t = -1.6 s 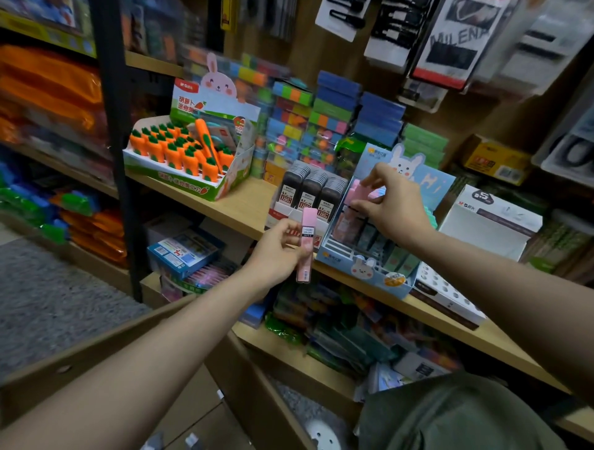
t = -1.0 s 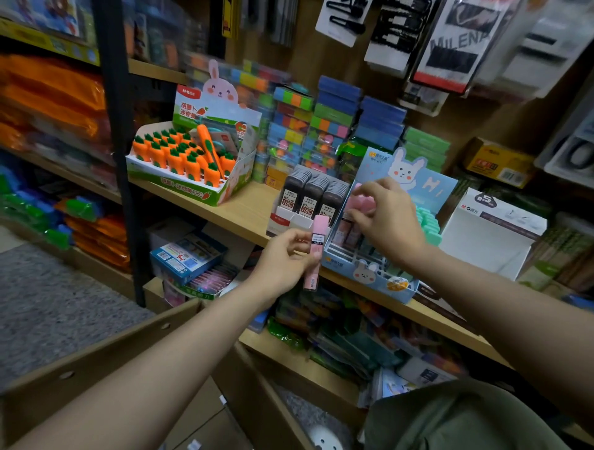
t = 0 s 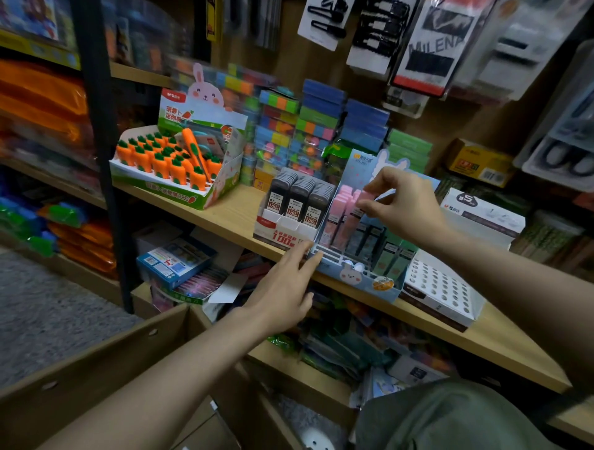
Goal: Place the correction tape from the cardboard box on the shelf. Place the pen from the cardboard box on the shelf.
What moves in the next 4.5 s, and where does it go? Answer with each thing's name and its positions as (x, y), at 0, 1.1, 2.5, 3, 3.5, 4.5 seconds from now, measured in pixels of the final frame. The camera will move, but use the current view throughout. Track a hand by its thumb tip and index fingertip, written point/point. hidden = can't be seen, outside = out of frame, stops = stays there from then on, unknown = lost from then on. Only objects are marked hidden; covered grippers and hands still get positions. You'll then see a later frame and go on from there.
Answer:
black lead refill case: hidden outside outside (127, 438) outside (230, 288)
few white-capped tubes: hidden hidden (184, 440) (191, 443) (194, 428) (261, 281)
left hand: (315, 290)/(320, 247) (259, 304)/(258, 313) outside (124, 444)/(122, 447) outside (259, 281)/(251, 279)
right hand: (357, 202)/(368, 194) (286, 271)/(285, 269) outside/(187, 441) outside (204, 442)/(206, 443) (257, 296)/(269, 301)

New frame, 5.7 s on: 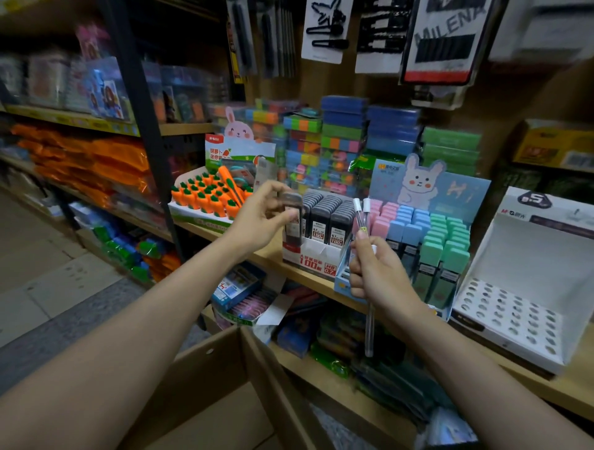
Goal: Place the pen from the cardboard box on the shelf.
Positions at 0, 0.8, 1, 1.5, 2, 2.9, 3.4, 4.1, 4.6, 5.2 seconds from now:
few white-capped tubes: (366, 269) (348, 273) (336, 277) (297, 267) (418, 258) (452, 282) (461, 328) (466, 309) (470, 327) hidden
white-capped tube: hidden hidden hidden (370, 299) (559, 310) (545, 276) (515, 261) (505, 259) hidden hidden
white-capped tube: hidden hidden hidden hidden hidden hidden hidden hidden (486, 293) (509, 257)
left hand: (296, 210)/(292, 196) (289, 217)/(285, 198) (290, 222)/(300, 227) (305, 230)/(323, 240) (415, 215)/(437, 236) (477, 285)/(493, 297) (475, 337)/(476, 321) (485, 314)/(477, 314) (496, 312)/(520, 314) (471, 311)/(484, 318)
right hand: (357, 229)/(349, 247) (331, 237)/(330, 253) (313, 242)/(315, 259) (348, 255)/(335, 272) (533, 225)/(508, 255) (574, 233)/(557, 229) (524, 239)/(519, 241) (503, 247)/(507, 231) (494, 268)/(484, 250) (517, 235)/(509, 215)

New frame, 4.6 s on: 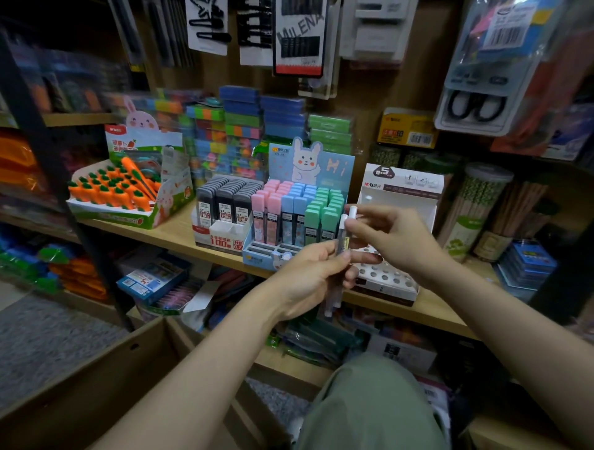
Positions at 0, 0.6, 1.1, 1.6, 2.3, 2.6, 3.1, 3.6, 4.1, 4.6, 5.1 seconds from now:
white-capped tube: (345, 241) (365, 214) (365, 216) hidden hidden hidden hidden hidden hidden hidden hidden
white-capped tube: hidden (343, 252) (344, 254) (339, 240) (370, 225) (358, 225) hidden hidden hidden hidden hidden
left hand: (351, 254)/(368, 253) (340, 258)/(352, 263) (345, 257)/(344, 255) (338, 248)/(342, 246) (344, 299)/(357, 273) (338, 299)/(354, 273) (333, 304)/(356, 270) outside/(126, 444) outside outside outside
right hand: (348, 221)/(343, 209) (368, 196)/(362, 181) (365, 198)/(369, 185) (359, 218)/(362, 199) (376, 207)/(386, 190) (353, 211)/(358, 196) (352, 220)/(359, 200) (170, 405)/(169, 399) outside outside outside

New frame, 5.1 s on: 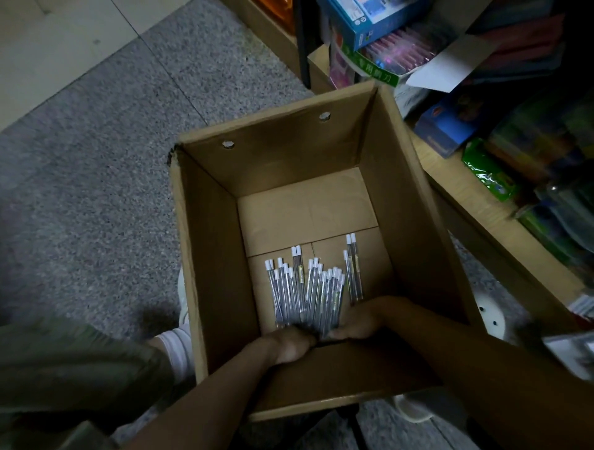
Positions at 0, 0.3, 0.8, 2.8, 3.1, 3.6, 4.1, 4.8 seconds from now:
bunch of white-capped tubes: (281, 292) (283, 284) (284, 289) (303, 265) (303, 265) (320, 235) hidden hidden
few white-capped tubes: (353, 269) (351, 267) (351, 268) (354, 259) (351, 257) (396, 225) hidden hidden
left hand: (310, 333)/(313, 334) (302, 297)/(281, 274) (310, 317)/(281, 271) (327, 275)/(309, 269) (310, 267)/(308, 270) (326, 203)/(337, 221) unknown
right hand: (324, 329)/(341, 335) (341, 259)/(354, 247) (346, 299)/(354, 254) (356, 269)/(357, 269) (355, 270)/(361, 270) (381, 199)/(376, 227) unknown

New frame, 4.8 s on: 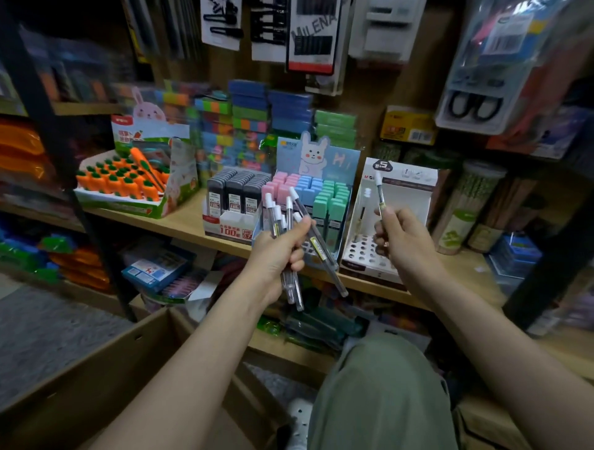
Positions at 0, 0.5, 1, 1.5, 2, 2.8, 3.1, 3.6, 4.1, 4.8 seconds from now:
bunch of white-capped tubes: (286, 251) (281, 256) (284, 259) (288, 258) (299, 251) (287, 252) (286, 254) (292, 256) (297, 255) (302, 272)
white-capped tube: (382, 209) (372, 208) (363, 213) (361, 217) hidden hidden hidden hidden hidden hidden
white-capped tube: (317, 241) (310, 249) (312, 251) (314, 241) (345, 224) (365, 217) (365, 220) (361, 225) hidden hidden
left hand: (310, 219)/(315, 225) (302, 229)/(306, 235) (305, 230)/(309, 236) (311, 232)/(317, 239) (330, 226)/(325, 238) (315, 230)/(307, 237) (314, 232)/(307, 239) (321, 234)/(316, 239) (329, 233)/(320, 241) (313, 240)/(316, 249)
right hand: (385, 206)/(373, 214) (365, 212)/(368, 211) (358, 218)/(362, 213) (355, 227)/(362, 227) (341, 207)/(341, 208) (363, 202)/(370, 207) (361, 205)/(369, 209) (358, 211)/(369, 188) (347, 222)/(356, 192) (365, 222)/(363, 213)

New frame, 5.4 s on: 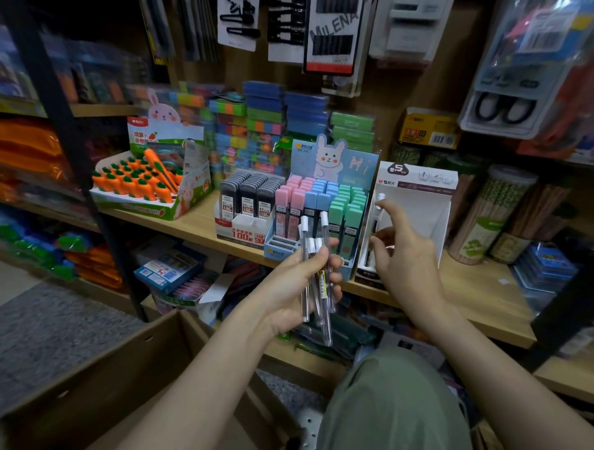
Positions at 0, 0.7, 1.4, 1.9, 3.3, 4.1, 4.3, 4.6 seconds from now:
bunch of white-capped tubes: (316, 278) (333, 274) (336, 265) (335, 268) (330, 266) (321, 266) (329, 265) (331, 261)
white-capped tube: (327, 255) (349, 250) (411, 213) (401, 214) (392, 219) (392, 219) hidden hidden
white-capped tube: hidden hidden hidden hidden hidden (406, 220) (390, 222) (387, 226)
left hand: (332, 248)/(343, 240) (355, 246)/(365, 248) (350, 237)/(359, 230) (350, 262)/(361, 247) (349, 242)/(355, 237) (339, 254)/(342, 248) (345, 264)/(351, 250) (348, 257)/(358, 249)
right hand: (373, 239)/(377, 202) (380, 245)/(393, 200) (419, 193)/(415, 180) (409, 192)/(404, 182) (420, 187)/(425, 179) (418, 192)/(423, 191) (396, 193)/(403, 191) (392, 201)/(400, 201)

